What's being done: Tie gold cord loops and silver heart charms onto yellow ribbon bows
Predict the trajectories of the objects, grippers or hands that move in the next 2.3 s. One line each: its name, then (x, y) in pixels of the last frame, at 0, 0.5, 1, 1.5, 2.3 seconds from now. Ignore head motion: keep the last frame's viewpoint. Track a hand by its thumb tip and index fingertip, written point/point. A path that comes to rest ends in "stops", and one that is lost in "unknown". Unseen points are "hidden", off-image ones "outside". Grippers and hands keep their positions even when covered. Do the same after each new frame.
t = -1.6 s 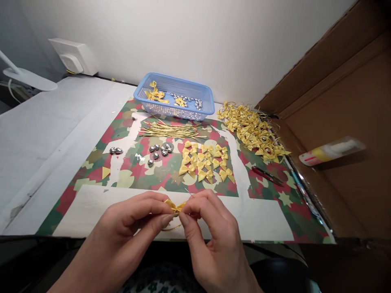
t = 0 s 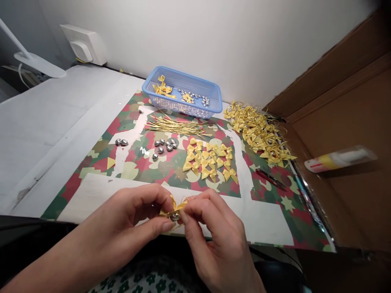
left hand: (172, 218)/(173, 223) (171, 208)/(168, 222) (172, 204)/(168, 224) (168, 205)/(169, 224) (176, 209)/(170, 222)
right hand: (193, 211)/(182, 224) (192, 211)/(183, 225) (190, 210)/(177, 215) (195, 215)/(178, 217) (194, 213)/(177, 219)

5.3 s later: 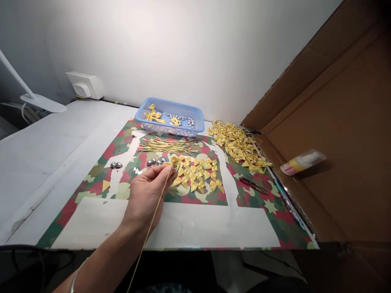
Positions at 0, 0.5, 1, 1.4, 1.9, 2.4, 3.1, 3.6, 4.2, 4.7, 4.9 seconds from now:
yellow ribbon bow with gold cord and silver charm: (174, 162) (173, 206) (174, 210) (173, 210) (173, 210) (174, 213) (177, 221) (178, 223) (179, 223) (179, 227) (179, 227)
left hand: (178, 163)/(174, 169) (173, 206)/(169, 216) (172, 211)/(169, 222) (172, 211)/(171, 220) (171, 210)/(171, 219) (174, 211)/(167, 229) (178, 219)/(170, 236) (179, 221)/(174, 235) (178, 225)/(174, 235) stops

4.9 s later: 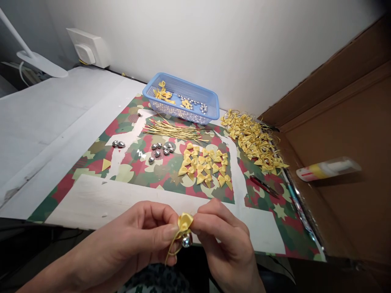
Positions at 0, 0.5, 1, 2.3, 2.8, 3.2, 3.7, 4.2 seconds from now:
yellow ribbon bow with gold cord and silver charm: (185, 225) (186, 222) (185, 214) (178, 214) (177, 213) (178, 215) (177, 214) (177, 212)
left hand: (183, 223)/(178, 233) (187, 220)/(179, 235) (184, 207)/(176, 224) (176, 216)/(173, 227) (176, 218)/(174, 228) (180, 220)/(178, 228) (184, 217)/(178, 228) (180, 214)/(178, 231)
right hand: (198, 223)/(183, 229) (200, 223)/(190, 232) (217, 222)/(211, 221) (192, 220)/(183, 226) (192, 215)/(183, 225) (195, 215)/(184, 226) (195, 217)/(183, 227) (196, 213)/(183, 223)

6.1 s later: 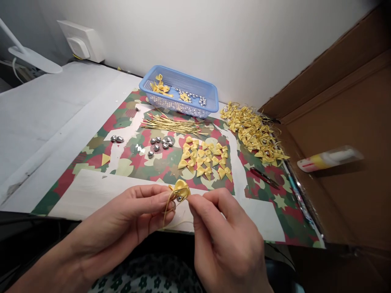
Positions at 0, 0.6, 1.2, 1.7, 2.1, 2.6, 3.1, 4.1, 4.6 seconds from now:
yellow ribbon bow with gold cord and silver charm: (180, 191) (180, 192) (180, 195) (180, 198) (181, 198) (182, 201) (184, 201) stops
left hand: (177, 196)/(178, 195) (178, 197)/(178, 196) (178, 198)/(178, 198) (181, 201)/(178, 210) (180, 201)/(177, 214) (183, 206)/(178, 219) (185, 209)/(181, 218) (186, 204)/(182, 209) (188, 206)/(185, 212)
right hand: (202, 207)/(186, 209) (205, 206)/(188, 214) (204, 205)/(185, 208) (196, 201)/(184, 207) (200, 206)/(183, 204) (199, 205)/(185, 207) (203, 209)/(185, 205) stops

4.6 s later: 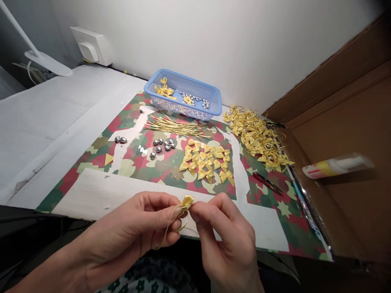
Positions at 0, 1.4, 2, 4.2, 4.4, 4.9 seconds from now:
yellow ribbon bow with gold cord and silver charm: (186, 203) (187, 205) (187, 208) (179, 196) (182, 200) (176, 205)
left hand: (188, 209)/(185, 215) (186, 211)/(182, 221) (188, 212)/(179, 225) (174, 199)/(173, 206) (175, 203)/(176, 212) (173, 204)/(178, 201)
right hand: (202, 211)/(188, 210) (206, 207)/(190, 211) (202, 208)/(187, 212) (242, 209)/(229, 206) (192, 207)/(189, 206) (180, 201)/(183, 219)

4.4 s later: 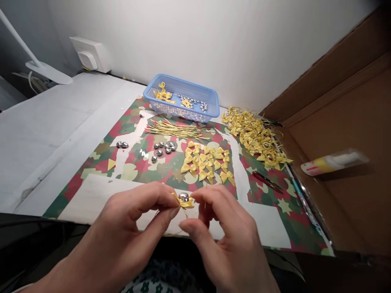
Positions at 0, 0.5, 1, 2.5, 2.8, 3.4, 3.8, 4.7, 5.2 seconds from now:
yellow ribbon bow with gold cord and silver charm: (185, 201) (179, 206) (181, 211) (185, 211) (184, 211) (184, 212) (184, 211) (182, 210) (182, 201)
left hand: (178, 205)/(179, 213) (176, 206)/(180, 203) (182, 195)/(180, 217) (187, 217)/(181, 227) (186, 212)/(178, 228) (183, 212)/(179, 225) (185, 210)/(178, 219) (184, 206)/(172, 216) (180, 200)/(169, 211)
right hand: (194, 208)/(191, 207) (183, 202)/(186, 219) (183, 208)/(192, 222) (187, 212)/(190, 225) (186, 214)/(190, 227) (184, 211)/(190, 224) (182, 209)/(188, 221) (185, 204)/(191, 220) (256, 192)/(272, 172)

